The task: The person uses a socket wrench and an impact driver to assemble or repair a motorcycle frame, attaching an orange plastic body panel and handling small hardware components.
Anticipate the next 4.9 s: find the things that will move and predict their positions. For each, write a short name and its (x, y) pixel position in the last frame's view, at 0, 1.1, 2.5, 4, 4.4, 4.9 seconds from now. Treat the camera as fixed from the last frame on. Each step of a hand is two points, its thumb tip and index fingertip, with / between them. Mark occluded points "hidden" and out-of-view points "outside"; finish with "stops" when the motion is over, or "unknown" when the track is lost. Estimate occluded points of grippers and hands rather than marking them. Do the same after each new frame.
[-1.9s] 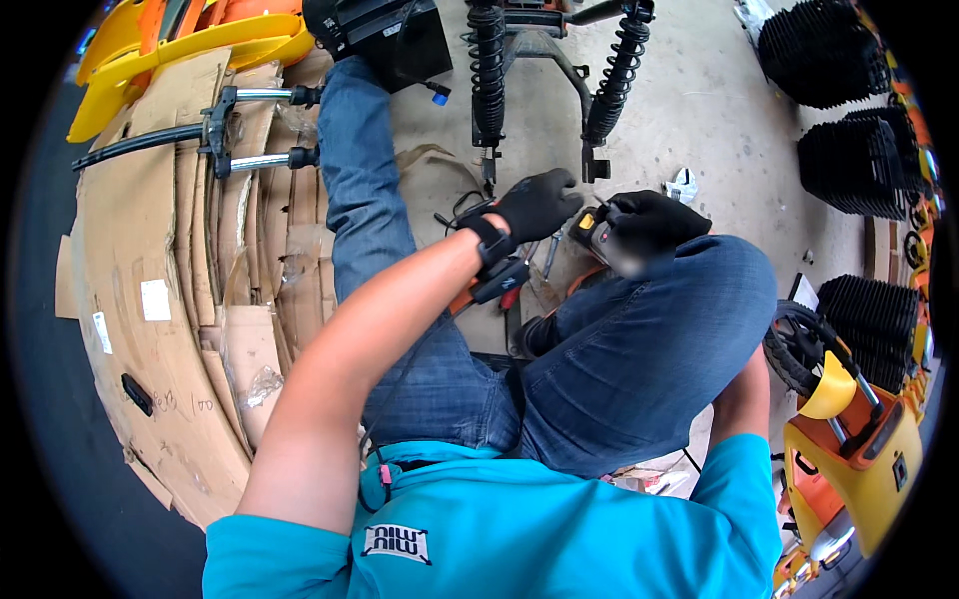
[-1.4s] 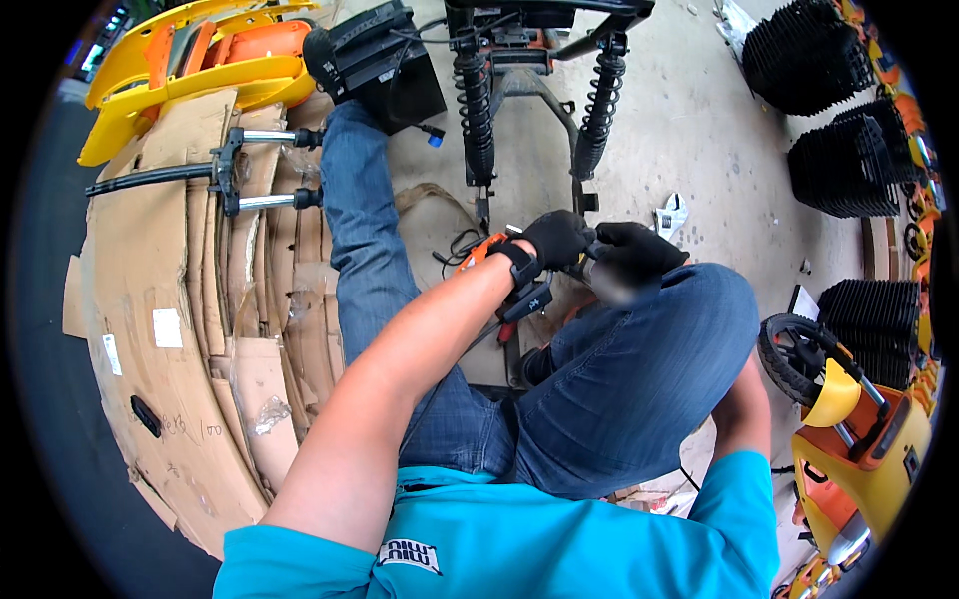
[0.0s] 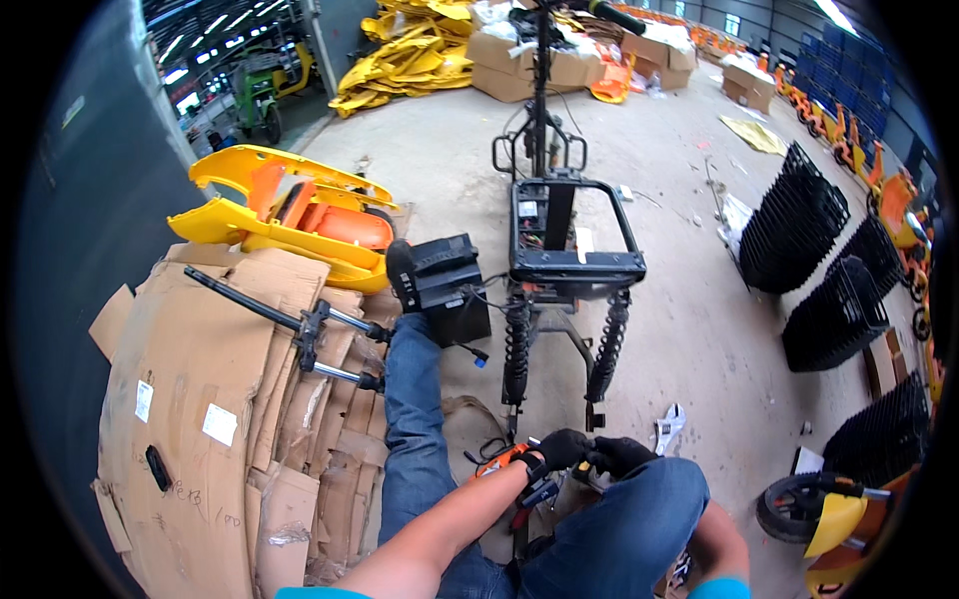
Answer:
left hand: (591, 451)/(586, 452) (583, 444)/(580, 446) (573, 458)/(565, 459) (579, 441)/(572, 449) (571, 437)/(564, 441) (505, 434)/(503, 443)

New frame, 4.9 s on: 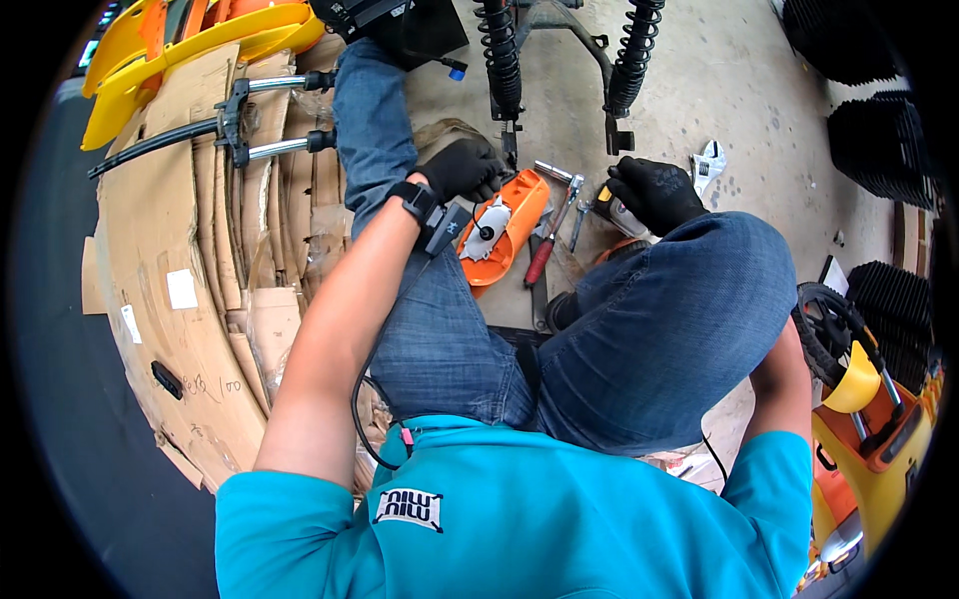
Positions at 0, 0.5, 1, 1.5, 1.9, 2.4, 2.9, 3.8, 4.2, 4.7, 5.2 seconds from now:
orange plastic body panel: (502, 228) (502, 228) (502, 228) (502, 228) (502, 228) (502, 228) (527, 283) (744, 164) (717, 124) (722, 214) (696, 226)
small metal bolt: hidden hidden hidden hidden (670, 139) (771, 264) hidden hidden hidden hidden hidden
left hand: (506, 159)/(506, 171) (501, 181)/(509, 184) (505, 178)/(511, 187) (567, 140)/(567, 168) (673, 127)/(666, 145) (528, 193)/(516, 196) (521, 259)/(522, 244) (650, 222)/(652, 198) (678, 218)/(688, 184) (605, 227)/(621, 142) (594, 231)/(608, 177)
right hand: (619, 184)/(627, 179) (656, 158)/(663, 162) (667, 143)/(673, 140) (703, 137)/(695, 127) (672, 155)/(671, 141) (767, 273)/(764, 272) (724, 351)/(725, 349) (776, 203)/(741, 180) (774, 165)/(763, 152) (761, 159)/(738, 133) (730, 134)/(701, 128)

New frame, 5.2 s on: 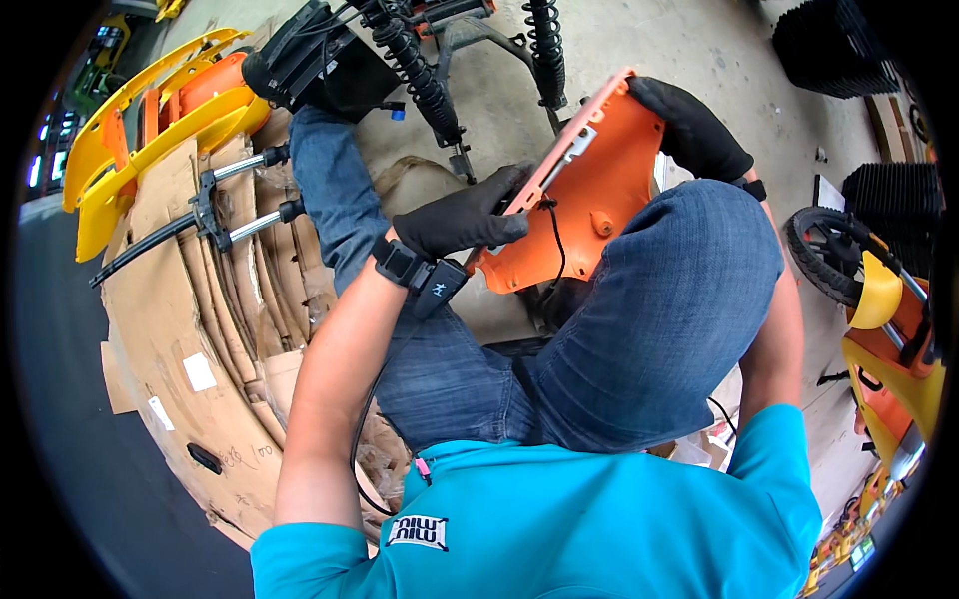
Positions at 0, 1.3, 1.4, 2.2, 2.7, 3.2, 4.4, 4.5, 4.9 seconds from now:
orange plastic body panel: (577, 187) hidden hidden (474, 211) (459, 183) (406, 174) (440, 187) (421, 215) (414, 249)
yellow-handled screwdriver: hidden (635, 275) (632, 275) (706, 297) (695, 212) (651, 153) (679, 274) (682, 267) (694, 241)
small cardboard box of hardware: (720, 300) (720, 300) (720, 300) (728, 296) (718, 231) (689, 164) (679, 152) stops
left hand: (533, 226)/(543, 171) (421, 223)/(432, 211) (424, 228)/(432, 215) (424, 212)/(437, 193) (396, 237)/(396, 191) (364, 269)/(344, 214) (386, 301)/(328, 206) (371, 303)/(301, 210) (311, 231)/(323, 160)
right hand: (644, 85)/(619, 91) (626, 293)/(636, 285) (620, 295)/(631, 287) (699, 298)/(696, 300) (683, 210)/(684, 211) (642, 155)/(651, 146) (674, 287)/(678, 273) (676, 285)/(679, 273) (681, 274)/(689, 263)

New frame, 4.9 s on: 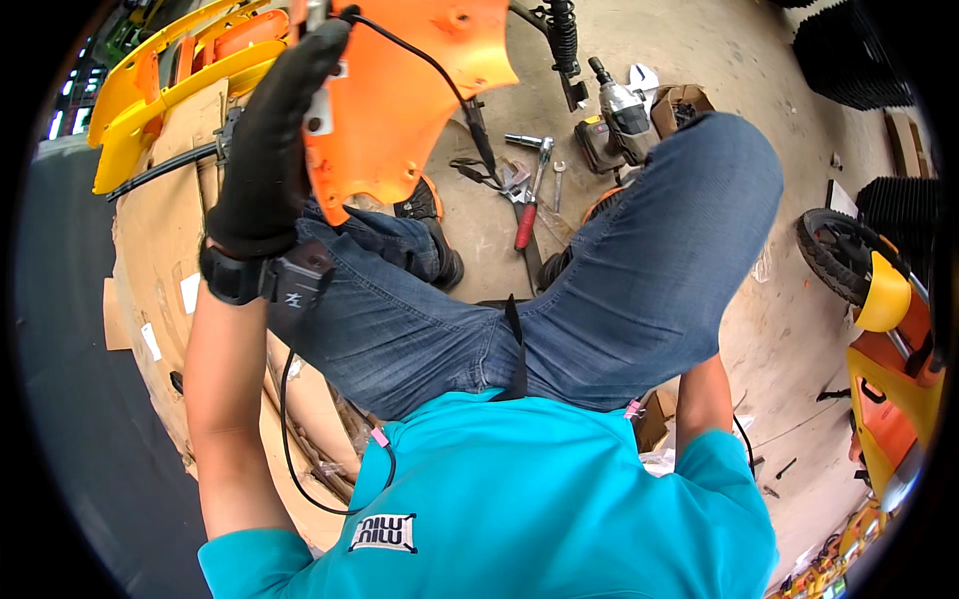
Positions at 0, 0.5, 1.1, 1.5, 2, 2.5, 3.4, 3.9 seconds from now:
cordless impact driver: (616, 123) (616, 123) (616, 123) (616, 123) (616, 123) (616, 123) (611, 117) (653, 95)
orange plastic body panel: (402, 90) (503, 126) (538, 162) (530, 167) (529, 161) (524, 150) (480, 82) (480, 82)
yellow-handled screwdriver: (703, 223) (719, 186) (683, 171) (686, 176) (723, 148) (690, 137) hidden hidden
left hand: (320, 103)/(342, 39) (496, 141)/(477, 133) (514, 175)/(506, 164) (506, 179)/(496, 171) (508, 163)/(488, 157) (518, 130)/(497, 113) (472, 69)/(456, 37) (545, 136)/(526, 87)
right hand: (689, 260)/(698, 251) (708, 238)/(718, 228) (713, 221)/(723, 209) (714, 207)/(724, 195) (718, 173)/(729, 158) (758, 108)/(755, 99) (613, 138)/(642, 103) (688, 107)/(702, 82)

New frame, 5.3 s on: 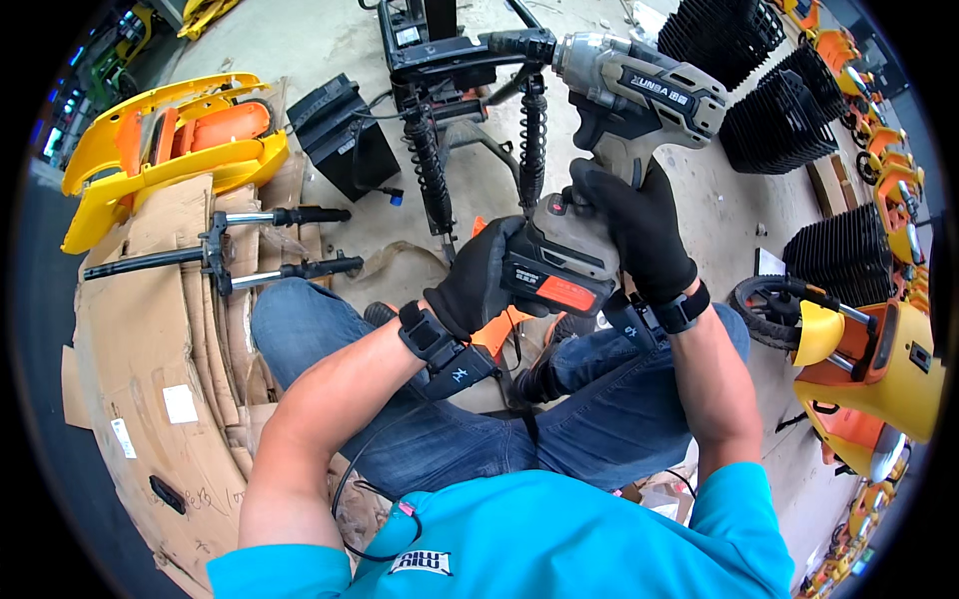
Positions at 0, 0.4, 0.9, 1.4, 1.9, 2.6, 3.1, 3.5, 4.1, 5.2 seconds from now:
cordless impact driver: (617, 157) (625, 180) (625, 195) (625, 199) (639, 193) (644, 177) (650, 127) (652, 116) (656, 161) (574, 366)
left hand: (517, 219)/(548, 231) (521, 223)/(547, 248) (538, 275)/(558, 239) (529, 234)/(553, 244) (549, 263)/(546, 233) (594, 257)/(532, 148) (622, 196)/(510, 83) (597, 191)/(515, 76) (557, 258)/(580, 187) (488, 414)/(510, 411)
right hand: (590, 173)/(584, 155) (609, 173)/(605, 162) (619, 201)/(592, 192) (606, 211)/(588, 173) (644, 176)/(611, 167) (668, 136)/(648, 124) (679, 92)/(667, 86) (683, 87)/(673, 79) (638, 191)/(620, 141) (569, 364)/(545, 360)

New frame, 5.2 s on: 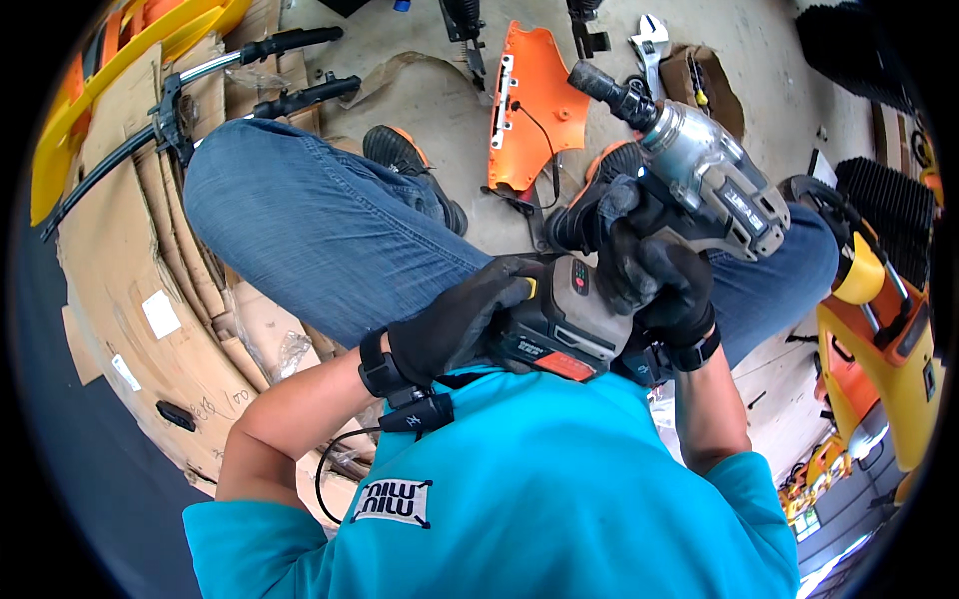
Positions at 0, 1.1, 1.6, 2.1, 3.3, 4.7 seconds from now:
cordless impact driver: (652, 232) (788, 101) outside outside hidden hidden
left hand: (527, 282)/(553, 276) (566, 130)/(590, 9) (587, 30)/(637, 83) outside unknown
right hand: (659, 236)/(618, 219) (840, 38)/(821, 47) outside outside unknown

